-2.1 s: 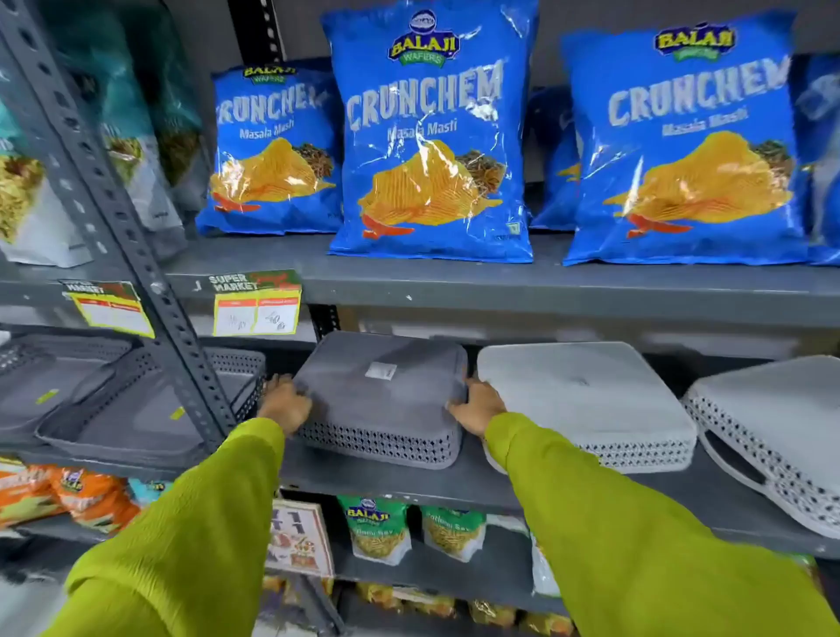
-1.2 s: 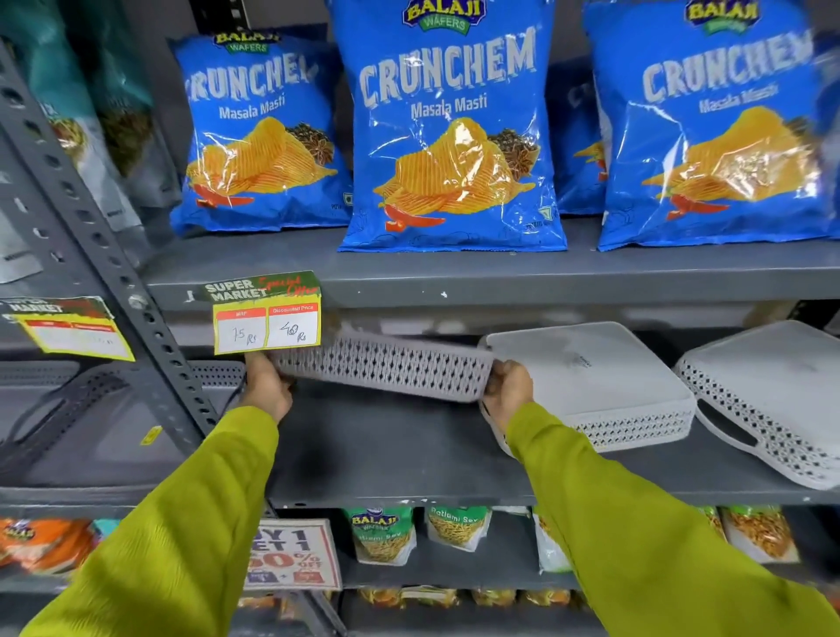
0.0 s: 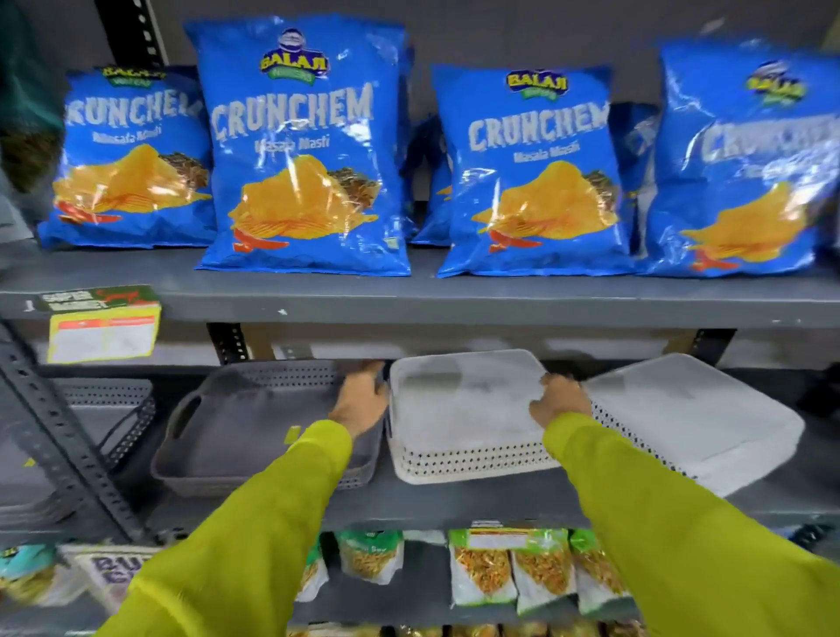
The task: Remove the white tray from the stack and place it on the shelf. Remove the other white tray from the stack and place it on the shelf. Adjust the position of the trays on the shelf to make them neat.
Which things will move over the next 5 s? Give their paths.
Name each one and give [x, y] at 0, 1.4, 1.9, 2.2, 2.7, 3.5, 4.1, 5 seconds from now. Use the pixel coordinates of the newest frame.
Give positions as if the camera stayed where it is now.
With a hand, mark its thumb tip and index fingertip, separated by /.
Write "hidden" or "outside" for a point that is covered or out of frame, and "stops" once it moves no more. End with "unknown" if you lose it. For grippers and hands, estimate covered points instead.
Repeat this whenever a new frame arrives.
white perforated plastic tray: [472, 414] [490, 424] stops
white perforated plastic tray: [689, 418] [689, 418] [689, 418] [654, 425] [642, 428] [656, 408] [630, 431] [674, 428]
left hand: [380, 386]/[382, 368] [417, 437]/[411, 426] [465, 397]/[473, 386] [592, 399]/[591, 401] [673, 405]/[634, 421] [607, 374]/[612, 385] [609, 417]/[584, 414] [407, 438]/[393, 444]
right hand: [535, 406]/[543, 388] [562, 415]/[558, 405] [621, 394]/[623, 384] [728, 402]/[731, 390] [750, 435]/[754, 413] [802, 383]/[774, 388] [765, 419]/[757, 404] [579, 445]/[604, 428]

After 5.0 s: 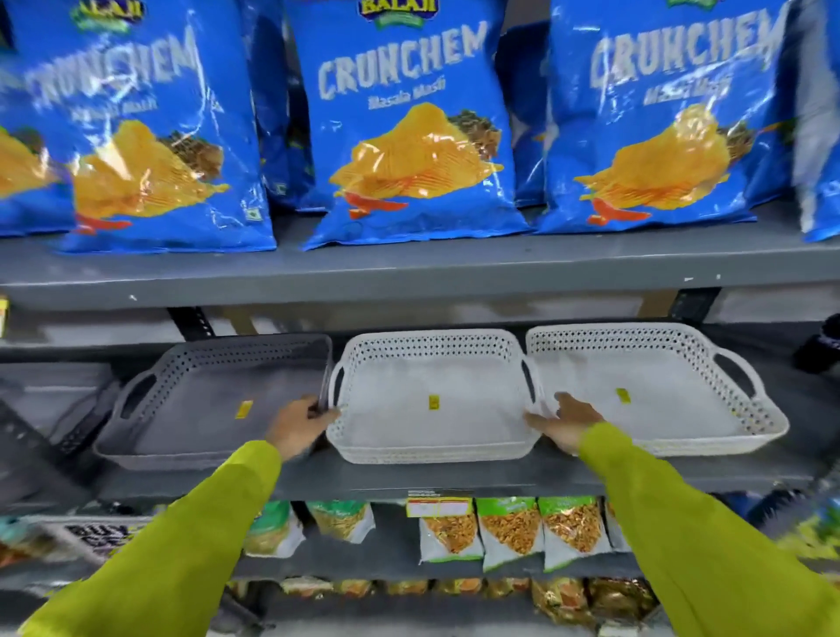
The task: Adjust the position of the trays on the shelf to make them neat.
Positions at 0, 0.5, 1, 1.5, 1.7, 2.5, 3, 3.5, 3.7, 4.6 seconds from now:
gray perforated plastic tray: [223, 403] [231, 405] [231, 404] [229, 405] [234, 402] [241, 382] [237, 389] [228, 409] [225, 416] [221, 418]
white perforated plastic tray: [433, 397] [430, 396] [432, 395] [431, 395] [431, 394] [430, 368] [429, 382] [430, 398] stops
white perforated plastic tray: [646, 390] [637, 392] [640, 391] [641, 391] [640, 390] [628, 374] [630, 384] [638, 396] [640, 401] [641, 404]
left hand: [342, 412]/[331, 418] [336, 415]/[334, 422] [339, 415]/[333, 404] [335, 420]/[336, 394] [336, 416]/[339, 387] [345, 385]/[344, 375] [340, 400]/[340, 371] [333, 420]/[334, 387] [335, 428]/[331, 396] [329, 429]/[332, 396]
right hand: [522, 413]/[558, 394] [537, 411]/[554, 419] [533, 413]/[549, 403] [533, 409]/[545, 392] [534, 406]/[545, 389] [520, 377]/[534, 358] [524, 393]/[538, 374] [532, 407]/[545, 384] [533, 410]/[547, 387] [532, 414]/[547, 390]

